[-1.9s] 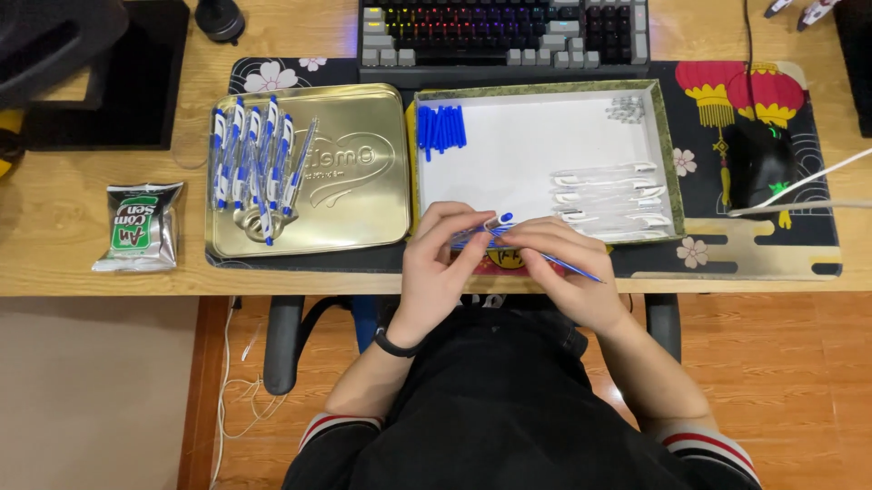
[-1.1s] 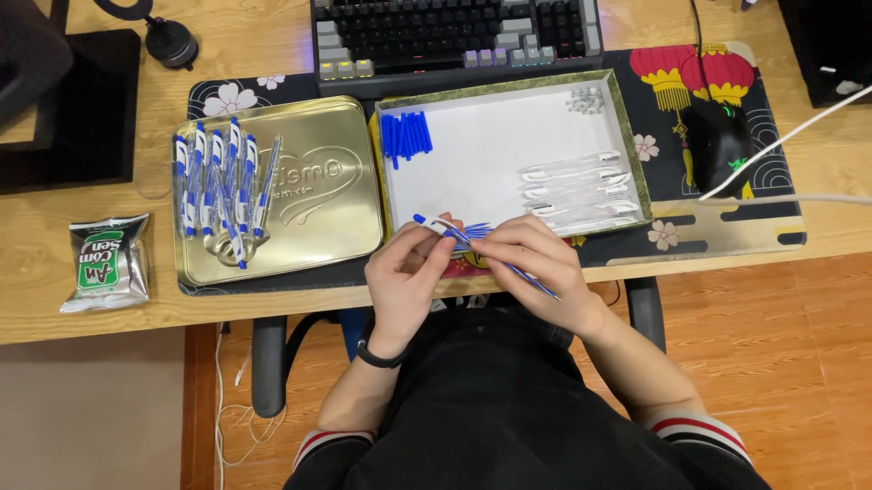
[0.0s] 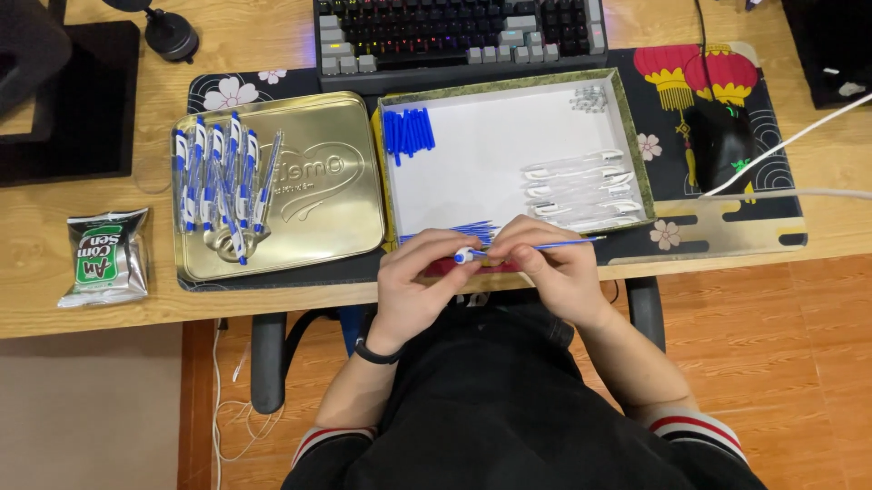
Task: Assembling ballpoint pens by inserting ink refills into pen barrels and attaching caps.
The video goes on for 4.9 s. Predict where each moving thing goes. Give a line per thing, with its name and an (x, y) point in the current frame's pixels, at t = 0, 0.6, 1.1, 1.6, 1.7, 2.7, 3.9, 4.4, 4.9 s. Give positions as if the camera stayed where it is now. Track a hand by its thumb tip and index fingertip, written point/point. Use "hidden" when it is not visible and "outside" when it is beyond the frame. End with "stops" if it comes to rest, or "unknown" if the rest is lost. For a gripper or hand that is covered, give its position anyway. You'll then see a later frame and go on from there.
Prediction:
blue ink refill used as a poking tool: (548, 246) (536, 249) (579, 215) (414, 125) (411, 127) (540, 204) (531, 162) (653, 34) (602, 69)
clear pen barrel with white clip: (470, 256) (495, 266) (513, 282) (510, 279) (510, 278) (459, 213) (518, 126) (650, 30) (598, 64)
blue pen plunger cap: (459, 257) (506, 255) (527, 242) (412, 119) (410, 119) hidden hidden hidden hidden
thin blue ink refill: hidden hidden hidden hidden hidden (470, 216) (453, 179) (454, 206) (459, 216)
small metal spring: hidden hidden hidden hidden hidden hidden (478, 154) (612, 55) (597, 95)
left hand: (478, 264)/(476, 243) (501, 280)/(489, 264) (517, 293)/(517, 273) (511, 297)/(519, 272) (511, 297)/(520, 273) (422, 220)/(416, 193) (430, 210)/(433, 194) (415, 214)/(416, 206) (468, 252)/(456, 221)
right hand: (513, 242)/(488, 255) (508, 260)/(487, 240) (519, 242)/(512, 248) (421, 134)/(414, 128) (419, 133)/(418, 138) (515, 236)/(493, 214) (482, 158)/(501, 185) (620, 59)/(622, 75) (614, 83)/(631, 96)

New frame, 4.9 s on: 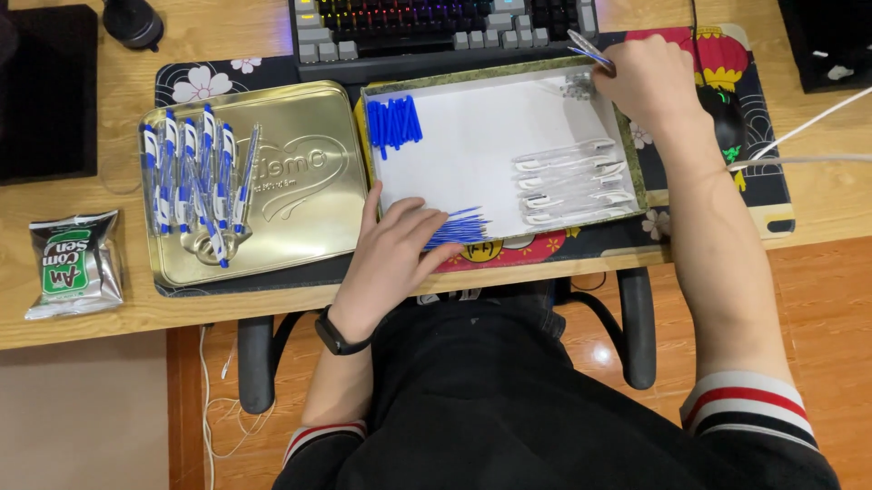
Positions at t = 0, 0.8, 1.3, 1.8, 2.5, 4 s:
blue ink refill used as a poking tool: (594, 54) (618, 102) (602, 115) (581, 139) (588, 139) (534, 317)
clear pen barrel with white clip: (590, 49) (575, 91) (588, 118) (573, 140) (561, 157) (561, 157)
clear pen barrel with white clip: (247, 178) (247, 178) (247, 178) (247, 178) (248, 183) (465, 270)
blue pen plunger cap: (238, 229) (238, 229) hidden hidden hidden (431, 213)
left hand: (460, 251)/(447, 218) (438, 239)/(433, 214) (288, 196)/(277, 177) (271, 198)/(259, 184) (260, 204)/(246, 198) (462, 249)/(473, 241)
right hand: (606, 69)/(624, 83) (593, 118)/(574, 87) (579, 131)/(592, 133) (572, 151)/(575, 144) (571, 160)/(571, 149) (486, 289)/(470, 275)

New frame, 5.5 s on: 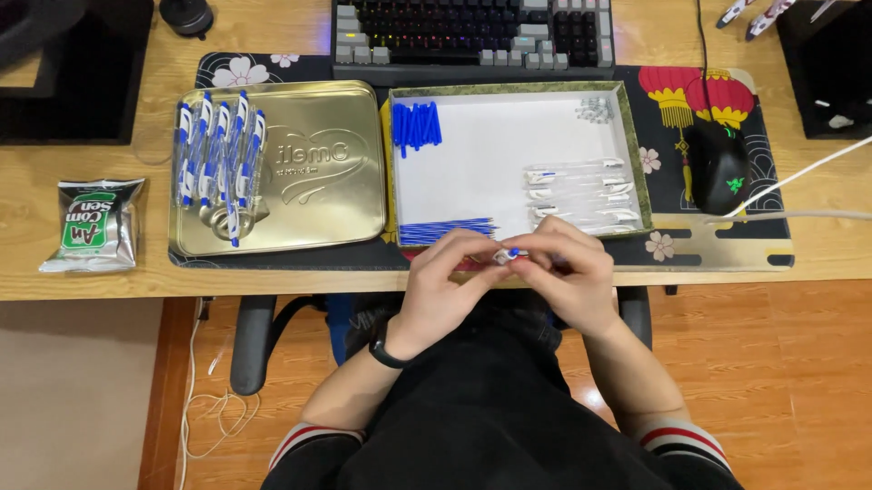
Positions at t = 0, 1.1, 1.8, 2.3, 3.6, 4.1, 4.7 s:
blue ink refill used as a poking tool: (545, 256) (398, 139) (518, 231) (539, 170) (564, 180) (659, 88) (597, 83)
clear pen barrel with white clip: (503, 256) (488, 270) (438, 215) (484, 177) (550, 148) (660, 67) (602, 74)
blue pen plunger cap: (514, 252) (402, 119) hidden hidden hidden hidden hidden
thin blue ink refill: hidden hidden (450, 220) (470, 187) (462, 206) (469, 212) hidden
small metal spring: hidden hidden hidden hidden (506, 177) (623, 84) (599, 99)
left hand: (511, 268)/(500, 247) (498, 287)/(508, 262) (406, 209)/(396, 185) (450, 209)/(444, 202) (453, 214)/(466, 198) (457, 218)/(464, 204) (472, 231)/(464, 213)
right hand: (507, 258)/(506, 240) (419, 117)/(413, 117) (496, 242)/(466, 203) (488, 173)/(486, 169) (515, 179)/(514, 168) (632, 89)/(628, 94) (608, 91)/(619, 104)

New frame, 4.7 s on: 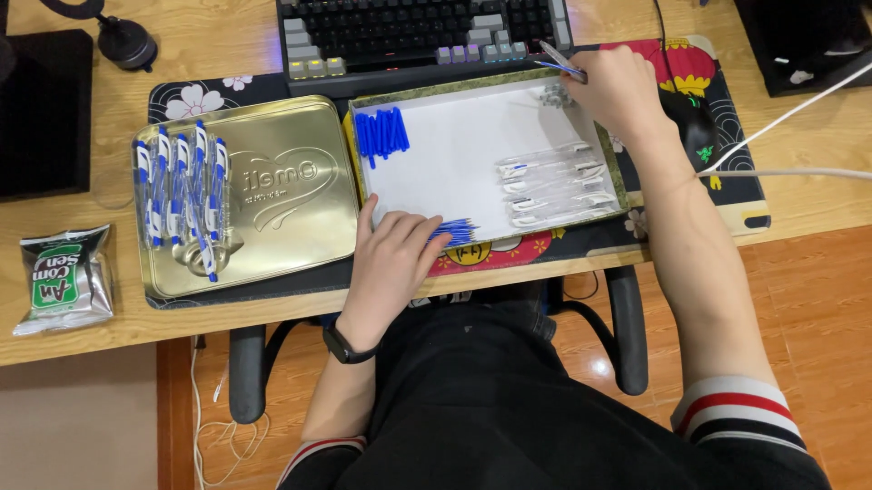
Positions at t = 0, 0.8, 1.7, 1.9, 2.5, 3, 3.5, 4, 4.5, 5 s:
blue ink refill used as a poking tool: (559, 68) (575, 162) (584, 184) (579, 187) (598, 225) (541, 236) (519, 242) (536, 276) (521, 276) (543, 248)
clear pen barrel with white clip: (561, 60) (550, 163) (541, 164) stops
clear pen barrel with white clip: (217, 188) (217, 188) (233, 177) (231, 186) (396, 236) (446, 247) (473, 280) (462, 246) (453, 238) (474, 265)
blue pen plunger cap: (219, 143) (219, 143) (230, 147) (229, 153) (445, 247) (509, 242) (501, 244) (421, 217) (418, 227) (462, 257)
left hand: (449, 238)/(439, 221) (446, 253)/(437, 234) (257, 211)/(228, 194) (244, 210)/(226, 209) (392, 228)/(389, 223) (438, 247)/(429, 242) (478, 269)/(485, 244) (454, 244)/(452, 221) (451, 244)/(447, 226) (478, 271)/(473, 252)
right hand: (570, 75)/(583, 88) (568, 181)/(562, 169) (566, 197)/(555, 195) (564, 200)/(553, 201) (546, 220)/(526, 225) (516, 226)/(491, 230) (495, 236)/(476, 224) (495, 262)/(478, 244) (485, 261)/(467, 251) (505, 252)/(481, 270)

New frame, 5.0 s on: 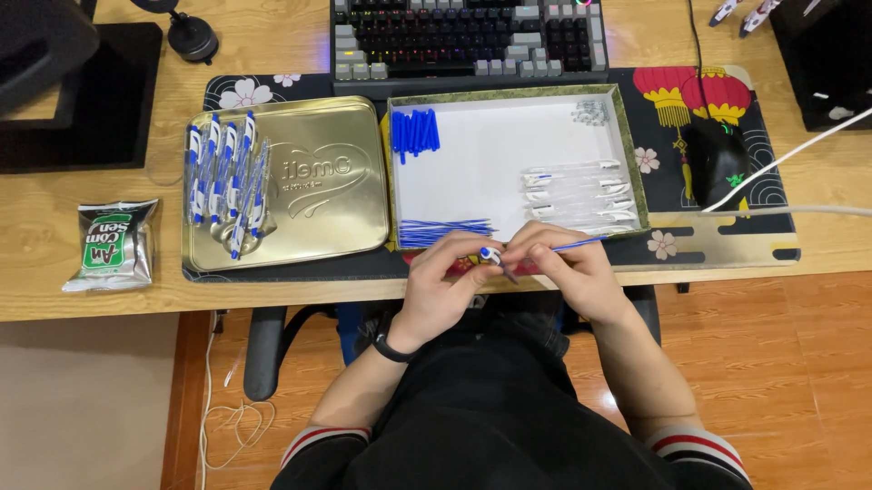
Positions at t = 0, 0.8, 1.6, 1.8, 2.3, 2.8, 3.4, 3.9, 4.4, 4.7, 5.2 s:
blue ink refill used as a poking tool: (565, 246) (560, 255) (566, 251) (579, 243) (548, 276) (566, 264) (557, 272) (558, 263) (555, 249) (585, 230) (586, 240)
clear pen barrel with white clip: (496, 260) (508, 266) (516, 266) (508, 275) (471, 239) (475, 262) (475, 255) (477, 255) (482, 267) (497, 268) (509, 272)
blue pen plunger cap: (485, 252) (517, 256) (532, 251) (504, 252) (444, 220) (457, 264) (456, 255) (461, 256) (470, 271) (502, 261) (527, 256)
left hand: (500, 265)/(497, 246) (516, 278)/(509, 257) (509, 272)/(524, 260) (517, 281)/(522, 261) (481, 247)/(473, 226) (501, 269)/(488, 246) (494, 264)/(484, 241) (498, 263)/(489, 239) (506, 271)/(498, 252) (512, 280)/(503, 257) (513, 286)/(516, 268)
right hand: (528, 247)/(503, 264) (510, 262)/(507, 247) (527, 253)/(516, 245) (557, 236)/(526, 222) (507, 263)/(493, 253) (521, 261)/(498, 268) (514, 260)/(495, 259) (511, 255)/(493, 257) (516, 255)/(497, 266) (553, 230)/(516, 234) (525, 246)/(518, 249)

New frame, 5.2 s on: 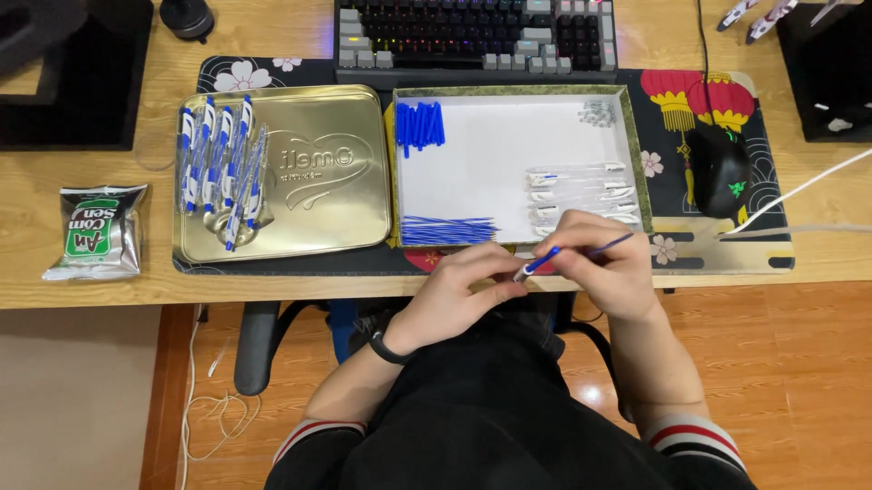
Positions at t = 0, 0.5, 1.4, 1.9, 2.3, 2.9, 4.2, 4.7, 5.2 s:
blue ink refill used as a poking tool: (606, 245) (431, 118) (493, 173) (584, 191) (550, 156) (598, 128) (618, 77) (642, 89) (638, 119)
clear pen barrel with white clip: (522, 274) (526, 277) (474, 245) (518, 207) (510, 172) (581, 102) (615, 64) (613, 77) (593, 144)
blue pen plunger cap: (544, 259) (429, 111) hidden hidden hidden hidden hidden hidden hidden
thin blue ink refill: hidden hidden (476, 259) (511, 207) (488, 185) (485, 172) (481, 207) (477, 217) hidden
small metal spring: hidden hidden hidden hidden hidden (523, 141) (602, 106) hidden hidden
left hand: (526, 288)/(529, 270) (522, 286)/(532, 273) (474, 242)/(477, 206) (451, 213)/(459, 198) (457, 215)/(460, 206) (451, 211)/(452, 202) (476, 233)/(463, 207) (471, 231)/(463, 211) (332, 174)/(325, 159)
right hand: (542, 249)/(534, 252) (446, 133)/(432, 120) (486, 183)/(481, 193) (545, 214)/(536, 195) (501, 183)/(496, 171) (540, 142)/(519, 129) (604, 101)/(611, 103) (624, 106)/(646, 118) (611, 156)/(613, 153)

